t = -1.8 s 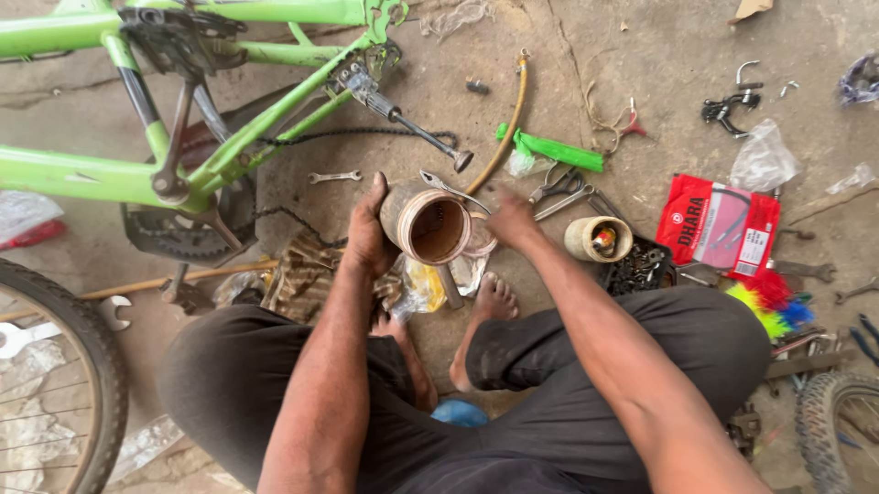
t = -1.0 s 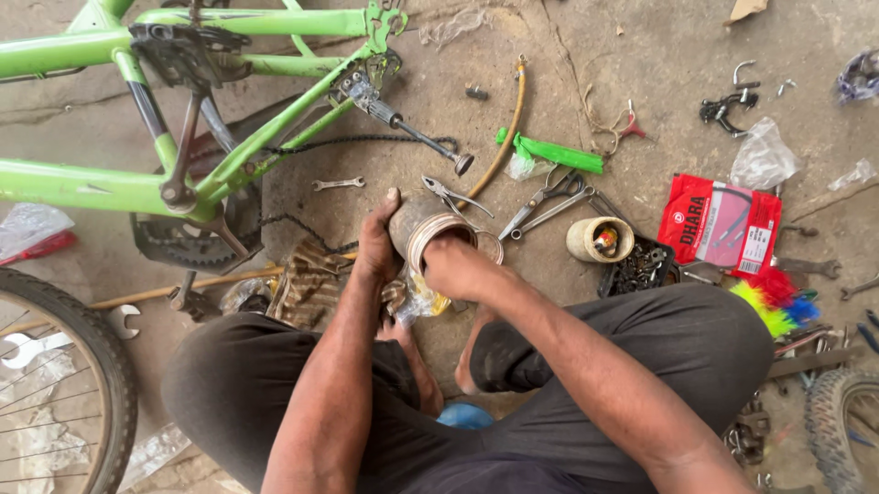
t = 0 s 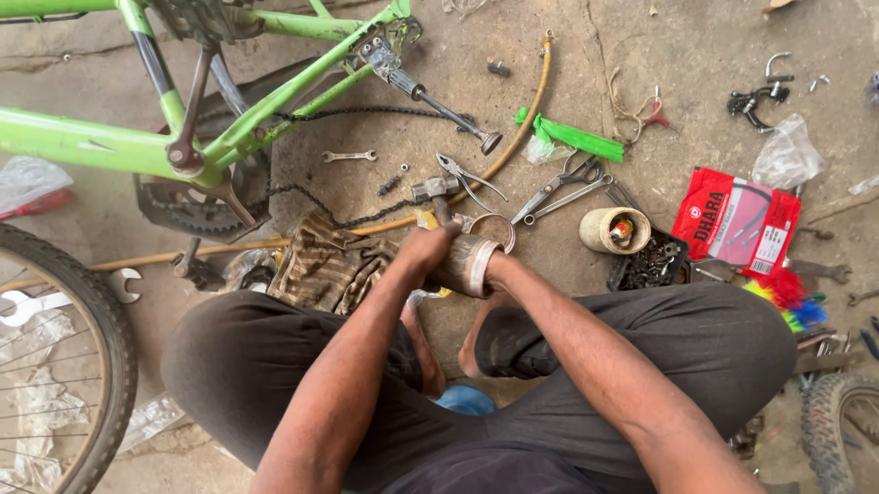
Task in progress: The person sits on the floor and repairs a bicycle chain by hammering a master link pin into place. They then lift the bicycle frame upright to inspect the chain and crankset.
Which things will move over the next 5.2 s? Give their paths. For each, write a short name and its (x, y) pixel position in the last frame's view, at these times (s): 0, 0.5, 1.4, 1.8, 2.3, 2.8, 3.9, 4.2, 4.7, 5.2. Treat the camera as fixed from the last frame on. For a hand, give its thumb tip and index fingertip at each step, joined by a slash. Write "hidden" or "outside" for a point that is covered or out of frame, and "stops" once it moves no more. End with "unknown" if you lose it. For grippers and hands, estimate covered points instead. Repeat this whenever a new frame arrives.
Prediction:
round jar with pinkish rim: (466, 263) (482, 225) (519, 172) (537, 157) (549, 135) (549, 135) (549, 135) (549, 135) (541, 139) (532, 135)
handful of small chain parts: hidden hidden hidden hidden (557, 178) (520, 182) (513, 198) (511, 196) hidden hidden
left hand: (457, 220)/(447, 243) (482, 206)/(437, 182) (516, 168)/(484, 167) (523, 160)/(510, 164) (502, 137)/(535, 145) (517, 140)/(555, 149) (512, 153)/(544, 172) (509, 150)/(541, 169) (505, 143)/(528, 161) (570, 116)/(556, 130)
right hand: (453, 263)/(449, 263) (469, 237)/(465, 237) (505, 198)/(504, 196) (535, 185)/(527, 185) (563, 157)/(551, 162) (564, 161)/(550, 153) (534, 186)/(531, 188) (533, 187)/(531, 181) (610, 105)/(606, 115) (612, 87)/(615, 92)

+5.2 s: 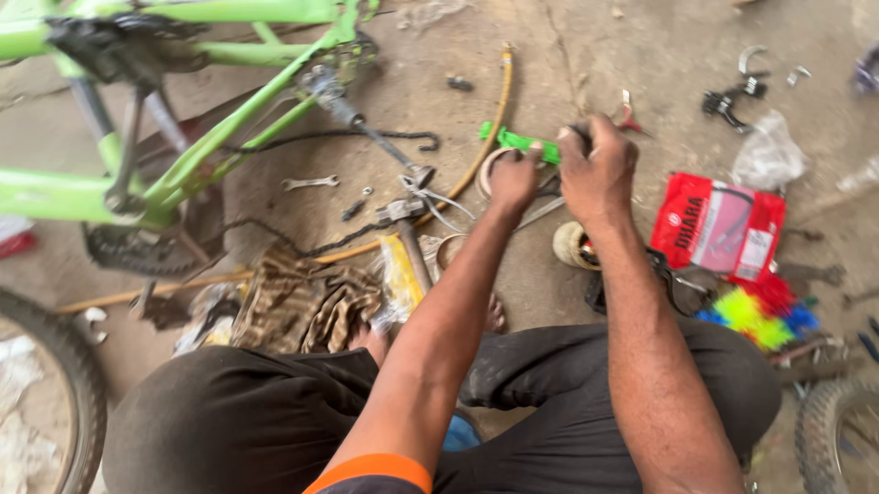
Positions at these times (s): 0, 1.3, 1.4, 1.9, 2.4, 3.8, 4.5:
round jar with pinkish rim: (496, 169) (476, 181) stops
bicycle chain: (302, 252) (282, 248) (283, 250) (287, 240) (287, 241) stops
left hand: (535, 145)/(524, 156) (350, 235)/(338, 218) (353, 238)/(341, 222) (349, 235)/(345, 227) (350, 237)/(348, 230) (352, 238)/(349, 230) (355, 243)/(350, 231)
right hand: (564, 130)/(568, 132) (375, 229)/(364, 214) (378, 233)/(364, 219) (376, 213)/(376, 211) (391, 202)/(390, 198) (413, 203)/(415, 196) (378, 232)/(377, 222)

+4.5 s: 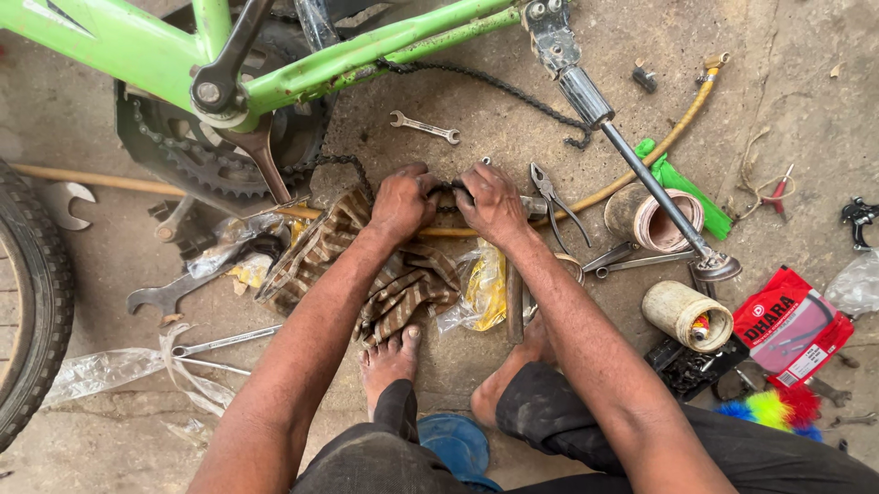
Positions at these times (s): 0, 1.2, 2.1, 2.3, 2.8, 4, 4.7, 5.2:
hammer: (514, 268) (514, 268) (514, 268) (514, 268) (514, 268) (503, 231) (518, 233) (540, 260)
small double-ended wrench: (424, 128) (424, 128) (424, 128) (424, 128) (424, 128) (424, 128) (424, 128) (427, 109)
right hand: (460, 192)/(464, 181) (493, 169)/(493, 164) (473, 177)/(478, 175) (462, 191)/(468, 184) (461, 193)/(461, 176) (497, 224)/(498, 216) (518, 219)/(522, 218) (452, 143)/(446, 127)

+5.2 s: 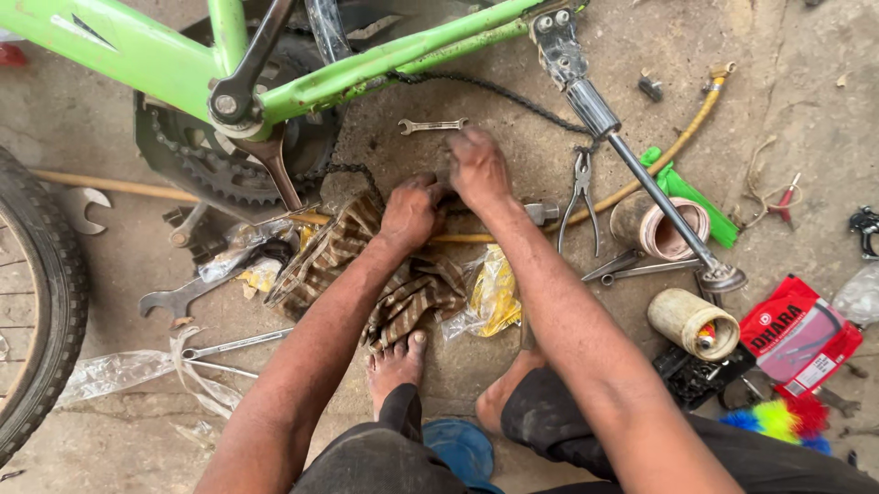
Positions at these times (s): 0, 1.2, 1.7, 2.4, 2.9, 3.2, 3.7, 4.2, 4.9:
left hand: (441, 209)/(444, 190) (435, 208)/(440, 191) (439, 208)/(435, 196) (435, 191)/(437, 183) (435, 182)/(436, 171) (437, 185)/(437, 174) (439, 189)/(438, 177) (453, 199)/(446, 191) (447, 198)/(442, 191)
right hand: (457, 157)/(451, 141) (470, 198)/(460, 185) (466, 205)/(457, 185) (481, 184)/(480, 167) (469, 210)/(463, 188) (471, 194)/(476, 177) (465, 192)/(473, 173) (507, 255)/(541, 223) (501, 268)/(540, 226)

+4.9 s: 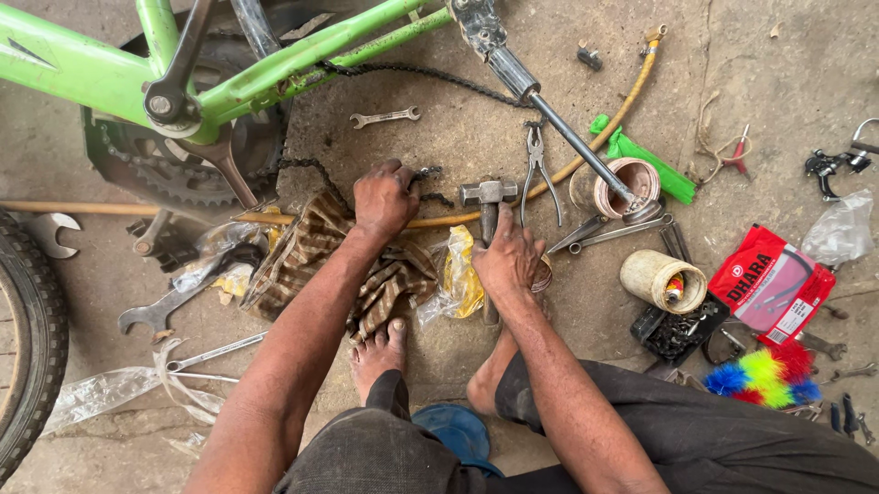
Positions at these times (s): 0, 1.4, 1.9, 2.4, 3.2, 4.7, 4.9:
hammer: (489, 218) (511, 180) (528, 273) stops
bicycle chain: (328, 180) (328, 174) (347, 206) (349, 203) (329, 201) stops
chain master link: hidden hidden hidden (461, 190) (488, 195) (531, 245) (529, 242)
left hand: (413, 185)/(408, 178) (425, 186)/(421, 174) (454, 215)/(451, 196) (452, 177)/(458, 176) (434, 195)/(432, 188) (520, 259)/(517, 237) (520, 254)/(518, 234)
right hand: (476, 249)/(509, 203) (490, 178)/(498, 164) (456, 197)/(450, 200) (476, 177)/(472, 175) (498, 196)/(486, 180) (544, 254)/(533, 233) (539, 250)/(528, 232)

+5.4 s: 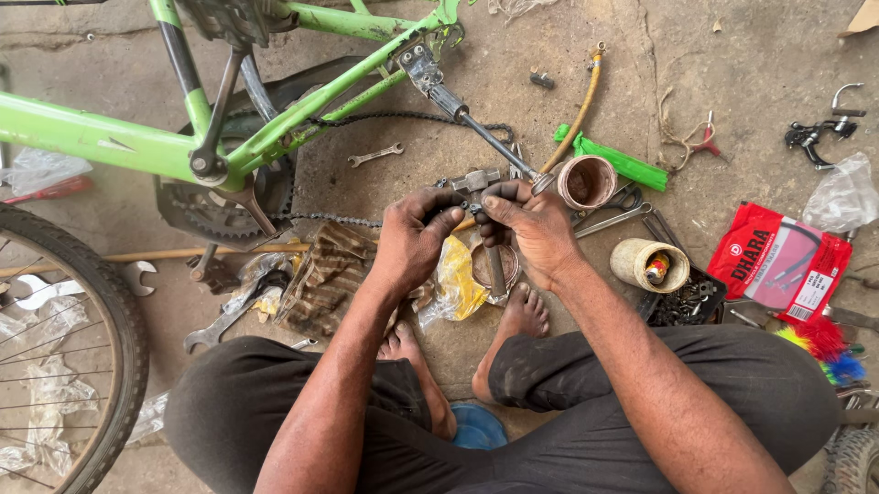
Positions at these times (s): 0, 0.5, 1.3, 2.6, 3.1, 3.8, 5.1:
bicycle chain: (336, 218) (336, 218) (336, 218) (336, 218) (336, 218) (336, 218) (342, 200)
chain master link: (472, 207) (475, 202) (472, 205) (468, 206) (463, 216) (475, 226) (454, 230)
left hand: (459, 214)/(457, 201) (460, 211)/(460, 197) (461, 214)/(462, 199) (462, 220)/(465, 207) (464, 225)/(462, 221) (467, 229)/(467, 222) (430, 230)/(438, 226)
right hand: (490, 202)/(486, 200) (495, 195)/(488, 193) (482, 198)/(478, 198) (474, 206)/(472, 206) (468, 215)/(470, 208) (485, 222)/(479, 211) (466, 230)/(463, 225)

